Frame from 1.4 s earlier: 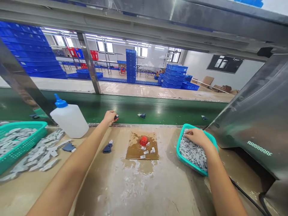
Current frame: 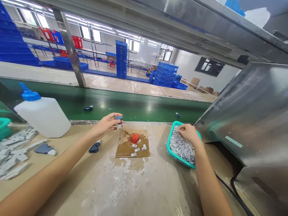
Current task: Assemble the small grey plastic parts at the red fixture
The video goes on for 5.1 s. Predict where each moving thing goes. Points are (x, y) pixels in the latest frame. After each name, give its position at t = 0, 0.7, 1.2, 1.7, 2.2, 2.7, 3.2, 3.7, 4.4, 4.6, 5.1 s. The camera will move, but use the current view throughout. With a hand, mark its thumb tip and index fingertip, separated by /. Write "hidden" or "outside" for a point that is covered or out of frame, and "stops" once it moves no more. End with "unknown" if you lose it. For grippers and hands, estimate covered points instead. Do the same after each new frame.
blue and grey plastic part: (119, 120) (107, 134) (110, 124) (115, 127) (128, 133) (131, 133) (134, 132) (105, 107) (91, 113) stops
blue and grey plastic part: (178, 115) (178, 115) (178, 115) (178, 115) (178, 115) (178, 115) (178, 115) (178, 115) (117, 113) (113, 115) (118, 118)
small grey plastic piece: hidden (134, 137) (136, 137) (136, 136) (138, 131) (134, 133) hidden hidden hidden hidden hidden
small grey plastic piece: hidden hidden hidden hidden hidden hidden hidden hidden hidden (171, 125) (137, 136)
left hand: (123, 121)/(122, 116) (137, 134)/(135, 132) (122, 123)/(124, 115) (127, 129)/(127, 123) (134, 137)/(136, 131) (134, 136)/(135, 131) (135, 127)/(134, 122) (111, 117)/(112, 104) (121, 116)/(121, 111) (119, 118)/(119, 112) (124, 120)/(124, 114)
right hand: (179, 131)/(178, 132) (138, 138)/(133, 139) (138, 137)/(136, 140) (139, 137)/(136, 139) (141, 134)/(138, 132) (138, 137)/(134, 136) (142, 133)/(137, 131) (180, 136)/(176, 137) (179, 130)/(177, 131) (173, 127)/(171, 127) (141, 137)/(138, 140)

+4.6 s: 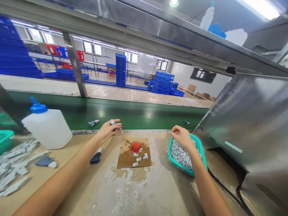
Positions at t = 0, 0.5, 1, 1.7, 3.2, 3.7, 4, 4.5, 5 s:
blue and grey plastic part: (114, 125) (113, 128) (119, 131) (129, 137) (116, 125) stops
blue and grey plastic part: (186, 123) (186, 123) (186, 123) (186, 123) (186, 123) (144, 125) (123, 119) (121, 121) (122, 126)
small grey plastic piece: (171, 132) (137, 144) (137, 145) (141, 136) hidden hidden hidden hidden hidden
small grey plastic piece: hidden hidden hidden hidden hidden hidden (169, 130) (140, 142) (138, 145)
left hand: (120, 126)/(120, 121) (125, 129)/(125, 123) (128, 132)/(128, 128) (138, 139)/(139, 135) (134, 124)/(138, 114) (146, 124)/(148, 123) (123, 117)/(126, 115) (118, 119)/(119, 117) (122, 125)/(123, 122)
right hand: (173, 134)/(171, 134) (141, 146)/(139, 149) (141, 145)/(138, 149) (145, 140)/(142, 140) (178, 143)/(174, 143) (177, 132)/(173, 129) (167, 132)/(166, 129) (143, 144)/(137, 143) (140, 146)/(137, 149)

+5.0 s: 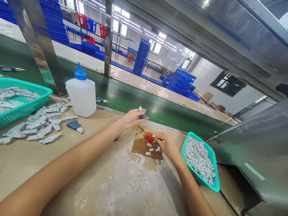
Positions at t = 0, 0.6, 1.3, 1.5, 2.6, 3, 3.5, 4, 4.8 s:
blue and grey plastic part: (142, 114) (156, 126) (159, 127) (161, 127) (129, 111) (129, 111) (129, 111) (129, 111) hidden
blue and grey plastic part: (116, 139) (116, 139) (116, 139) (116, 139) (125, 128) (145, 120) (148, 127) (155, 131) (146, 124)
small grey plastic piece: (154, 136) (160, 128) (159, 128) hidden hidden hidden hidden hidden hidden
small grey plastic piece: hidden hidden hidden hidden hidden hidden (171, 134) (158, 136) (154, 136)
left hand: (145, 113)/(146, 110) (157, 128)/(157, 123) (160, 129)/(159, 125) (159, 128)/(158, 123) (120, 130)/(125, 130) (146, 125)/(145, 122) (156, 126)/(154, 124) (163, 135)/(159, 131) (150, 121)/(151, 122)
right hand: (156, 138)/(152, 139) (162, 131)/(160, 130) (160, 133)/(158, 130) (163, 132)/(160, 130) (196, 153)/(193, 151) (198, 148)/(195, 149) (172, 137)/(171, 135) (161, 138)/(158, 139) (156, 138)/(153, 140)

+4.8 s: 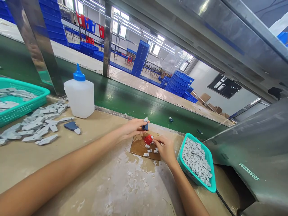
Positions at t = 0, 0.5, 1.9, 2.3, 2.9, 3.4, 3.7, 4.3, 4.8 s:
blue and grey plastic part: (145, 125) (148, 126) hidden (120, 105) (120, 105) (120, 105) (120, 105) hidden hidden
blue and grey plastic part: (171, 119) (171, 119) (171, 119) (158, 115) (145, 111) (141, 110) (141, 112) (155, 122) (159, 127)
small grey plastic piece: hidden hidden hidden hidden (169, 142) (152, 137) (153, 137) (165, 127) (162, 129)
left hand: (148, 122)/(150, 123) (150, 127)/(150, 124) (129, 113)/(132, 101) (148, 112)/(147, 109) (144, 116)/(143, 110) (146, 118)/(146, 112) (146, 118)/(146, 111) (156, 124)/(157, 120) (161, 130)/(161, 125)
right hand: (154, 139)/(152, 141) (155, 139)/(152, 141) (191, 147)/(184, 142) (192, 149)/(189, 145) (169, 142)/(168, 141) (155, 140)/(152, 140) (156, 139)/(152, 139) (166, 131)/(166, 129) (162, 133)/(161, 130)

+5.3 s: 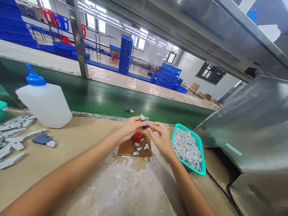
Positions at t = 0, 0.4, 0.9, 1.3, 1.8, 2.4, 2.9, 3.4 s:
blue and grey plastic part: (144, 122) (111, 103) (91, 106) (91, 106) (91, 106) (91, 106) hidden hidden
blue and grey plastic part: (129, 110) (129, 110) (129, 107) (137, 121) (128, 121) (129, 119) (130, 119) (132, 121)
small grey plastic piece: hidden hidden hidden (163, 129) (144, 130) (142, 134) (140, 135) (148, 123)
left hand: (149, 121)/(148, 118) (113, 111)/(114, 99) (117, 110)/(120, 107) (140, 123)/(142, 117) (139, 124)/(143, 115) (139, 119)/(141, 113) (140, 120)/(141, 115) (141, 122)/(142, 117)
right hand: (152, 129)/(148, 123) (183, 140)/(176, 138) (184, 138)/(180, 137) (162, 129)/(161, 127) (143, 134)/(141, 129) (144, 136)/(140, 134) (143, 135)/(139, 138) (150, 127)/(148, 126)

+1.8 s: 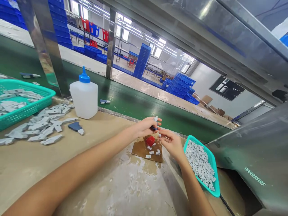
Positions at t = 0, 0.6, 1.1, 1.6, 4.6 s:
blue and grey plastic part: (154, 125) (154, 123) (155, 123) (157, 125) (134, 103)
small grey plastic piece: (159, 135) (156, 139) (154, 139) (165, 129) hidden
left hand: (156, 129)/(161, 121) (156, 124)/(158, 118) (157, 125)/(158, 121) (158, 127)/(159, 122) (133, 113)/(133, 112)
right hand: (159, 139)/(156, 134) (158, 141)/(154, 139) (157, 141)/(152, 142) (166, 134)/(165, 132) (175, 142)/(173, 144)

